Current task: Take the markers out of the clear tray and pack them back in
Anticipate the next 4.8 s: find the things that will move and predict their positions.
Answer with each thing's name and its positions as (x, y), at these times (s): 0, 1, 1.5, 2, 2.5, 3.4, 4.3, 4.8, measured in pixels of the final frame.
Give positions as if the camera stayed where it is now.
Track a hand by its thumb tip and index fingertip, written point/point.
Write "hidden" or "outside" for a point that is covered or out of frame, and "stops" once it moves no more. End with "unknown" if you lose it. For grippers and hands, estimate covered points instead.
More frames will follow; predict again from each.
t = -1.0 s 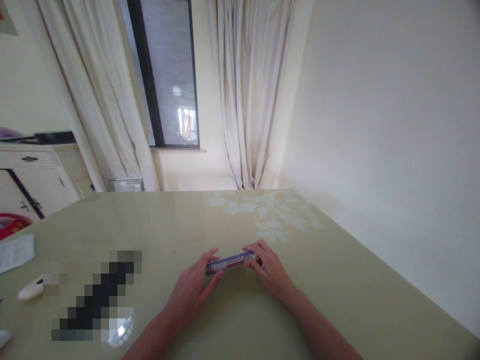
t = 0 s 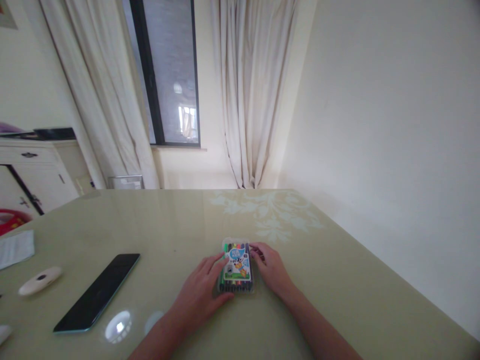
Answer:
clear plastic marker case: (237, 267) (241, 267) (291, 251) (302, 251) (302, 251) (232, 253) (230, 274) (233, 263)
left hand: (229, 293)/(230, 261) (233, 297)/(231, 262) (228, 288)/(231, 262) (216, 271)/(215, 254) (223, 281)/(228, 274) (229, 291)/(227, 256) (227, 282)/(232, 263) (218, 266)/(224, 261)
right hand: (253, 251)/(247, 247) (245, 256)/(245, 243) (276, 251)/(272, 235) (248, 261)/(243, 246) (240, 267)/(235, 259) (242, 263)/(238, 251) (232, 273)/(229, 264) (249, 263)/(246, 247)

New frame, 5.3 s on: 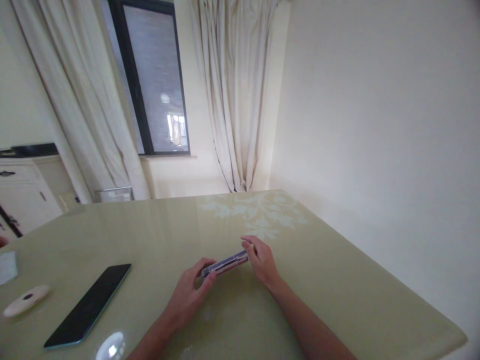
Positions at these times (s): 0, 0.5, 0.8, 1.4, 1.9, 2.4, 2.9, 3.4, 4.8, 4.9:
clear plastic marker case: (226, 265) (228, 268) (240, 270) (261, 277) stops
dark purple marker: hidden (204, 255) (213, 267) (234, 292) (234, 291) (234, 284) (232, 269) (184, 264) (185, 274) (185, 274)
dark blue marker: hidden (208, 256) (218, 268) (240, 292) (239, 291) (240, 285) (233, 278) hidden (182, 273) (182, 273)
orange marker: hidden (211, 259) (222, 269) (245, 294) (246, 293) (244, 289) (237, 286) hidden (176, 276) (176, 276)
neon yellow marker: hidden (213, 262) (225, 269) (250, 295) (248, 289) (248, 289) (248, 289) (248, 289) (250, 267) (242, 271)
black marker: hidden (219, 264) (231, 269) hidden hidden hidden hidden (252, 277) (255, 275) (247, 280)
bright green marker: hidden (223, 266) (236, 269) hidden hidden hidden hidden (258, 283) (261, 282) (253, 287)
light blue marker: hidden (230, 270) (243, 269) (260, 260) (260, 267) stops
pink marker: hidden (235, 270) (248, 269) (266, 266) stops
crimson red marker: hidden (240, 270) (253, 270) (273, 270) stops
dark green marker: hidden (242, 270) (257, 273) (278, 272) (275, 276) stops
magenta marker: hidden (247, 270) (264, 280) (283, 272) (280, 275) stops
brown marker: hidden (252, 270) (264, 270) (288, 271) (285, 275) stops
left hand: (216, 269)/(219, 265) (201, 255)/(204, 252) (220, 288)/(220, 264) (236, 312)/(238, 279) (235, 313)/(234, 267) (234, 309)/(234, 270) (235, 295)/(231, 260) (185, 270)/(186, 256) (236, 308)/(239, 276) (239, 309)/(238, 268)
right hand: (245, 241)/(240, 242) (254, 238)/(251, 237) (254, 239)/(249, 239) (232, 258)/(231, 264) (230, 255)/(230, 262) (234, 250)/(237, 258) (239, 244)/(241, 256) (250, 241)/(244, 249) (256, 231)/(258, 249) (251, 235)/(252, 251)

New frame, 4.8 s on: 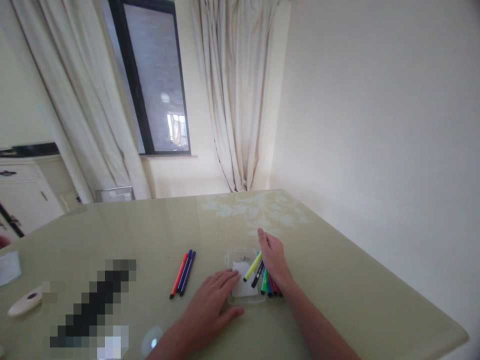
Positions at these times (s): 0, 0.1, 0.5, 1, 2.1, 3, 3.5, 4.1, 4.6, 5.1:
neon yellow marker: (253, 266) (245, 271) (221, 266) (203, 263) (185, 271) stops
black marker: (258, 274) (250, 280) (225, 268) (201, 257) (183, 265) stops
bright green marker: (264, 281) (256, 287) hidden hidden (170, 277) stops
light blue marker: (263, 266) (263, 266) (263, 266) hidden (261, 276) (267, 264) hidden hidden (185, 277) (185, 277)
pink marker: (269, 268) (269, 268) (269, 268) hidden (269, 282) (271, 270) (233, 267) (197, 264) (191, 274) (191, 274)
crimson red marker: (275, 272) (275, 272) (275, 272) hidden hidden (276, 279) hidden hidden (182, 276) (182, 276)
magenta marker: (286, 274) (286, 274) (286, 274) (286, 274) (286, 274) (286, 274) (286, 274) (286, 274) (285, 281) (285, 285)
brown marker: (290, 274) (290, 274) (290, 274) (290, 274) (290, 274) (290, 274) (290, 274) hidden hidden (289, 285)
left hand: (239, 308)/(242, 275) (242, 309)/(240, 268) (222, 288)/(235, 260) (195, 274)/(200, 259) (239, 309)/(242, 280) (236, 303)/(242, 276) (234, 296)/(242, 271) (188, 269)/(188, 259) (239, 308)/(242, 286) (235, 299)/(241, 283)
right hand: (258, 231)/(260, 248) (253, 234)/(254, 251) (231, 251)/(233, 265) (248, 238)/(244, 242) (251, 246)/(251, 256) (272, 225)/(277, 246) (234, 257)/(233, 274) (265, 243)/(268, 253) (262, 243)/(264, 249) (257, 240)/(271, 252)

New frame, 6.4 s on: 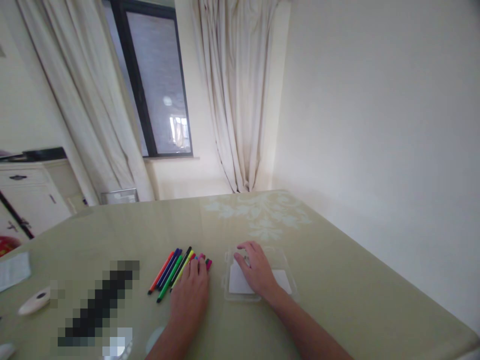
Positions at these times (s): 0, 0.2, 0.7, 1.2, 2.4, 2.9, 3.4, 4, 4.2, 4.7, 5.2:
clear plastic marker case: (261, 275) (261, 274) (271, 268) (269, 266) (269, 266) (269, 266) (269, 266) (284, 262) (286, 264) (291, 263) (290, 263)
orange marker: (161, 273) (161, 273) (158, 275) (172, 252) (164, 266) stops
neon yellow marker: (183, 269) (183, 269) (186, 256) (187, 259) hidden hidden (178, 262) stops
black marker: (181, 265) (181, 265) (186, 251) (187, 251) hidden hidden hidden hidden hidden hidden (176, 265)
bright green marker: (170, 278) (170, 278) (178, 262) hidden hidden (175, 261) stops
dark green marker: (208, 262) (208, 266) (203, 269) (195, 273) stops
magenta marker: (220, 270) (212, 268) (204, 272) (200, 282) (200, 282) (212, 258) (206, 256) (202, 261) (202, 264) (212, 266) (213, 262)
brown marker: (220, 264) (205, 260) (199, 263) (192, 267) stops
magenta marker cap: hidden hidden hidden hidden hidden hidden hidden hidden hidden (220, 259) (246, 250)
left hand: (201, 273)/(205, 258) (208, 272)/(204, 257) (196, 265)/(183, 253) (180, 254)/(174, 252) (191, 253)/(194, 249) (215, 276)/(219, 257) (209, 268)/(212, 254) (203, 264)/(203, 256) (202, 265)/(203, 258) (207, 270)/(207, 271) (208, 262)/(212, 266)
right hand: (238, 254)/(237, 250) (230, 268)/(231, 251) (250, 260)/(242, 246) (249, 259)/(241, 249) (247, 260)/(240, 252) (248, 261)/(240, 252) (247, 261)/(240, 251) (261, 251)/(255, 250) (262, 244)/(254, 242) (255, 254)/(252, 247) (245, 250)/(240, 251)

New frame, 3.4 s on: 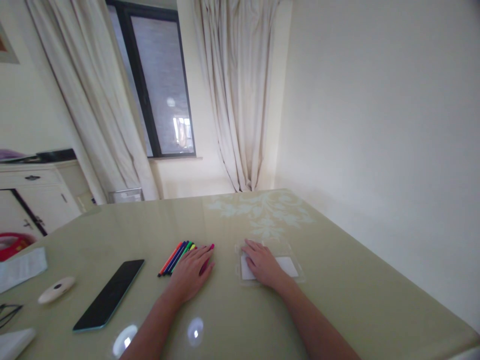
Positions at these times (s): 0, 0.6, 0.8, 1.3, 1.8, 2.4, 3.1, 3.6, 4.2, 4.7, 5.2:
clear plastic marker case: (270, 262) (285, 260) (287, 261) stops
dark green marker: (198, 265) (198, 265) (198, 265) (198, 265) (198, 265) (198, 265) (222, 261) (207, 262) (212, 279) stops
magenta marker: (209, 253) (205, 258) (205, 261) (215, 263) (216, 259) (227, 285) (222, 291) stops
brown marker: (194, 261) (194, 261) (194, 261) (194, 261) (194, 261) (194, 261) (194, 261) (194, 261) (195, 255) (223, 260) (205, 256)
magenta marker cap: hidden hidden hidden (222, 256) (248, 247) stops
dark green marker cap: hidden hidden hidden hidden hidden hidden hidden (255, 243) (250, 252) (248, 254) (247, 257)
brown marker cap: hidden hidden hidden hidden hidden hidden hidden hidden hidden (236, 257) (258, 239)
left hand: (212, 265)/(215, 251) (206, 261)/(206, 253) (205, 262)/(206, 255) (210, 267)/(210, 268) (211, 259)/(215, 262) (225, 282)/(225, 282) (219, 266)/(222, 267) (210, 262)/(211, 266) (199, 261)/(196, 265) (219, 264)/(223, 266) (203, 256)/(207, 257)
right hand: (248, 258)/(241, 249) (262, 249)/(256, 249) (263, 242)/(255, 240) (257, 252)/(253, 245) (247, 248)/(242, 249) (248, 249)/(243, 251) (231, 260)/(227, 262) (254, 243)/(251, 245) (247, 253)/(247, 255) (231, 261)/(229, 261) (256, 237)/(254, 240)

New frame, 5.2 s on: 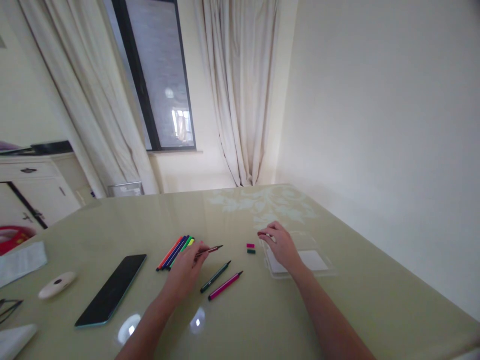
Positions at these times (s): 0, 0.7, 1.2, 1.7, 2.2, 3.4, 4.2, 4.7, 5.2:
light blue marker: (195, 254) (195, 254) (195, 254) (195, 254) (198, 255) (205, 266) stops
pink marker: (197, 255) (198, 254) (224, 258) (206, 263) (207, 269) stops
crimson red marker: (187, 262) (187, 262) (187, 262) (187, 262) (187, 262) (194, 250) (225, 259) (201, 258) (201, 263)
brown marker: (209, 251) (213, 271) stops
brown marker cap: (262, 234) (253, 249) hidden hidden hidden hidden hidden hidden hidden
pink marker cap: hidden (203, 245) (234, 255) (245, 245) (243, 248) stops
light blue marker cap: hidden hidden (199, 246) (199, 246) (203, 250) (242, 252) stops
crimson red marker cap: hidden hidden hidden hidden hidden hidden (234, 258) (247, 240) (243, 245)
left hand: (207, 251)/(210, 251) (198, 255)/(194, 261) (219, 257)/(223, 261) (209, 260)/(208, 263) (197, 256)/(193, 262) (199, 253)/(199, 256) (217, 259)/(221, 262) (203, 256)/(205, 258) (188, 254)/(185, 258)
right hand: (261, 232)/(258, 235) (249, 253)/(248, 254) (237, 252)/(232, 254) (244, 244)/(243, 246) (241, 247)/(240, 246) (242, 252)/(242, 254) (234, 253)/(227, 255) (249, 240)/(245, 242) (247, 243)/(242, 243)

